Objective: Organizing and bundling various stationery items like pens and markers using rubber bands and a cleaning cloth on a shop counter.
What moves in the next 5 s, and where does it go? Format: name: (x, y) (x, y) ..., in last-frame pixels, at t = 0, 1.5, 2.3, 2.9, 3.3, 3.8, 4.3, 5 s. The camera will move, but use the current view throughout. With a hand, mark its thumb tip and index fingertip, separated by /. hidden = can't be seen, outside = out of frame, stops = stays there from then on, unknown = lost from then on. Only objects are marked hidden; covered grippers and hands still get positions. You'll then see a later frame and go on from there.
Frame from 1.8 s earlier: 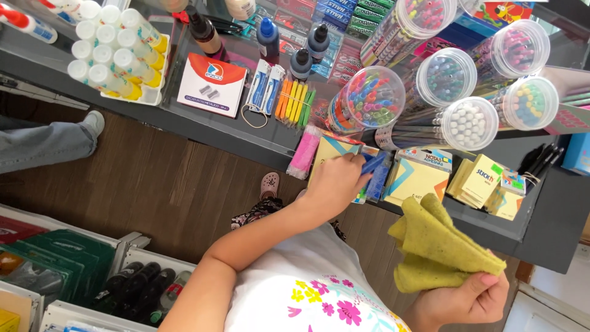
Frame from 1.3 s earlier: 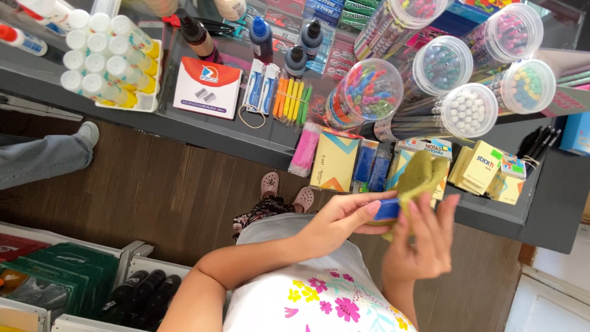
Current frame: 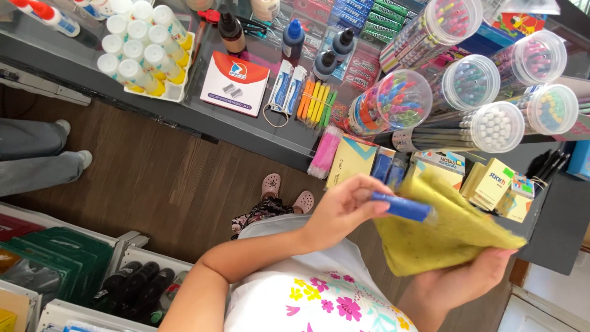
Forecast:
yellow-green cleaning cloth: (441, 229) (433, 216) (435, 228) (443, 238) (430, 236) (443, 233) (410, 189) (393, 210)
small blue packet: (402, 207) (328, 154) (323, 152) stops
small blue packet: (382, 166) (382, 166) (382, 166) (385, 174) (386, 180) (389, 188) (402, 217) (415, 237)
left hand: (383, 209)/(385, 195) (323, 175)/(325, 176) (328, 196)/(326, 187) (365, 197)/(384, 161) (361, 178)/(382, 159) (384, 190)/(391, 183) (377, 230)/(373, 231) (381, 212)/(387, 208)
right hand: (502, 252)/(508, 219) (470, 255)/(463, 243) (481, 260)/(473, 248) (495, 266)/(492, 250) (475, 251)/(469, 238) (482, 242)/(486, 234) (403, 235)/(399, 227) (445, 248)/(421, 229)

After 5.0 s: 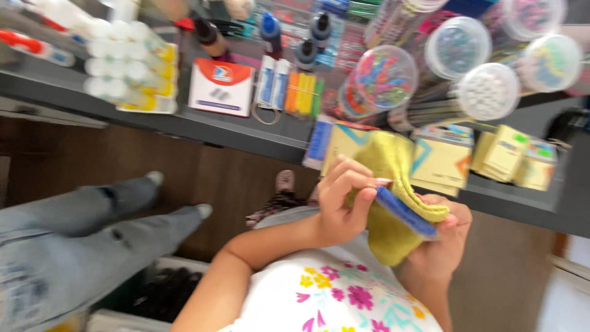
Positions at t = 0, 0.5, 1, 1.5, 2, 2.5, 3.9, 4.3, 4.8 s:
yellow-green cleaning cloth: (392, 189) (387, 172) (402, 194) (402, 209) (380, 217) (368, 227) (515, 209) (447, 152) (432, 226)
small blue packet: (406, 213) (386, 208) (417, 206) (321, 134) stops
small blue packet: (396, 161) (396, 161) (396, 161) (396, 161) (396, 161) (396, 161) (411, 167) (392, 168) (431, 194)
left hand: (369, 191)/(379, 187) (372, 175)/(371, 178) (411, 201)/(412, 182) (326, 144)/(312, 128) (332, 140)/(302, 140) (335, 142)/(301, 141) (390, 166)/(408, 152) (385, 172)/(408, 159) (401, 180)/(414, 190)
right hand: (448, 223)/(423, 205) (355, 226)/(391, 194) (402, 208)/(421, 200) (429, 202)/(438, 201) (405, 211)/(411, 215) (397, 226)/(401, 237) (447, 204)/(460, 219) (400, 204)/(393, 178) (510, 216)/(493, 188)

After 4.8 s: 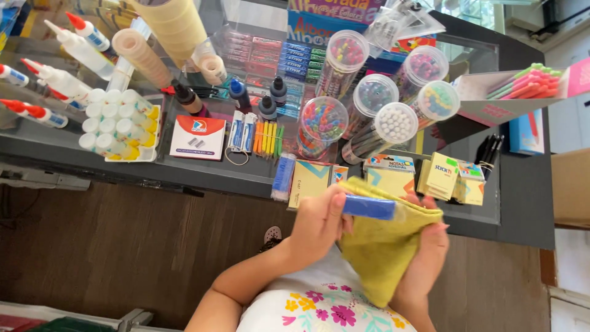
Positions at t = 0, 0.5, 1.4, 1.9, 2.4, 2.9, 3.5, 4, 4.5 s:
yellow-green cleaning cloth: (383, 242) (359, 208) (455, 220) (409, 194) stops
small blue packet: (369, 207) (343, 211) (284, 192) (287, 175) (285, 176) stops
beige rubber band: (237, 156) (237, 156) (237, 156) (237, 156) (237, 156) (237, 156) (237, 156) (237, 155) (245, 168)
left hand: (340, 196)/(357, 207) (357, 208)/(354, 183) (301, 195)/(295, 180) (295, 180)/(282, 166) (291, 173)/(281, 163) (292, 171)/(280, 162) (291, 174)/(276, 162) (247, 166)/(241, 163) (241, 164)/(239, 169)
right hand: (437, 223)/(425, 202) (360, 237)/(353, 218) (488, 243)/(491, 228) (361, 185)/(370, 173) (361, 190)/(368, 173) (361, 192)/(367, 174) (361, 193)/(366, 174) (361, 193)/(368, 173) (368, 192)/(372, 179)

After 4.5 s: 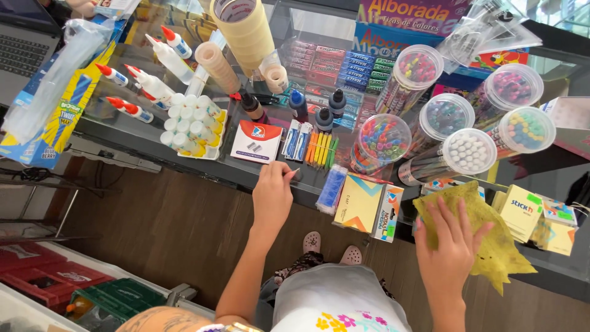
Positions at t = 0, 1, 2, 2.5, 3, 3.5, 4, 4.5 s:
stack of pink, red and blue packets: (331, 190) (331, 190) (335, 179) (333, 179) (326, 192) (373, 253) (380, 273) (372, 281)
beige rubber band: (293, 177) (380, 255) (373, 221) (372, 230) (387, 224) (397, 250) (396, 263) (389, 273)
left hand: (290, 173)/(288, 178) (353, 257)/(346, 247) (344, 190)/(322, 181) (337, 196)/(322, 183) (342, 211)/(330, 193) (378, 281)/(385, 247) (377, 300)/(394, 269) (371, 308)/(382, 282)
right hand: (421, 221)/(427, 207) (410, 251)/(394, 267) (362, 219)/(358, 199) (363, 229)/(357, 210) (367, 231)/(373, 206) (380, 285)/(367, 222) (388, 299)/(365, 249) (380, 312)/(359, 258)

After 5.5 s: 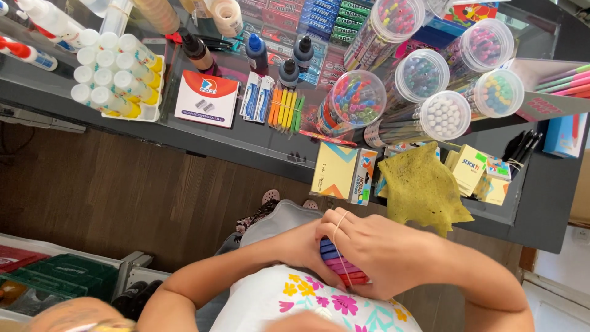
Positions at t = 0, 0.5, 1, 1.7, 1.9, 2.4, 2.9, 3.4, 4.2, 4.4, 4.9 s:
stack of pink, red and blue packets: (342, 262) (342, 243) (348, 248) (375, 176) (378, 181) (360, 197) (354, 220) (363, 208) (376, 202) stops
beige rubber band: (337, 243) (360, 236) (370, 244) (400, 206) (386, 205) (358, 203) (360, 222) (368, 208) (392, 207) (393, 209) (383, 206)
left hand: (340, 286)/(356, 246) (346, 274)/(360, 234) (346, 276)/(343, 218) (410, 222)/(386, 200) (410, 211)/(395, 208) (401, 178)/(375, 182) (374, 187)/(369, 201) (345, 163)/(373, 181) (365, 232)/(379, 233) (367, 234)/(379, 230) (353, 229)/(358, 229)
right hand: (339, 288)/(322, 239) (349, 269)/(320, 220) (344, 280)/(335, 227) (374, 191)/(386, 168) (375, 193)/(387, 167) (342, 204)/(386, 173) (336, 239)/(383, 204) (346, 227)/(386, 190) (376, 223)/(386, 181) (376, 225)/(389, 183) (366, 230)/(404, 189)

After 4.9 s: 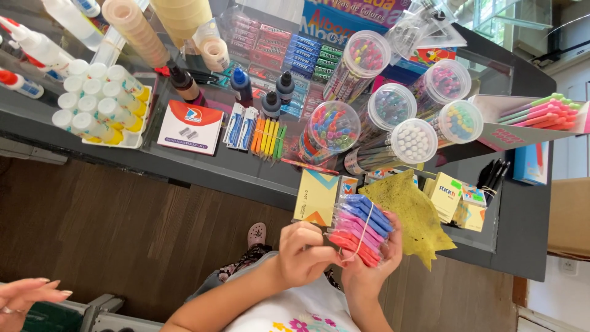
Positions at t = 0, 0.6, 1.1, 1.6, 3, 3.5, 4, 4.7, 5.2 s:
stack of pink, red and blue packets: (360, 230) (356, 240) (312, 228) (327, 226) (301, 206) (251, 180) (256, 175) (244, 163) (241, 162)
beige rubber band: (363, 231) (354, 239) (312, 220) (330, 226) (309, 206) (252, 178) (248, 171) (243, 162) (241, 162)
left hand: (334, 254)/(339, 255) (306, 232)/(331, 218) (305, 208)/(318, 201) (277, 222)/(321, 193) (297, 248)/(310, 181) (249, 183)/(237, 151) (257, 205)/(256, 164) (237, 183)/(233, 164) (221, 174)/(221, 174)
right hand: (347, 256)/(384, 214) (330, 262)/(388, 229) (297, 242)/(331, 219) (324, 255)/(355, 205) (310, 224)/(328, 187) (254, 205)/(265, 162) (251, 200)/(268, 158) (262, 186)/(267, 181) (350, 226)/(379, 219)

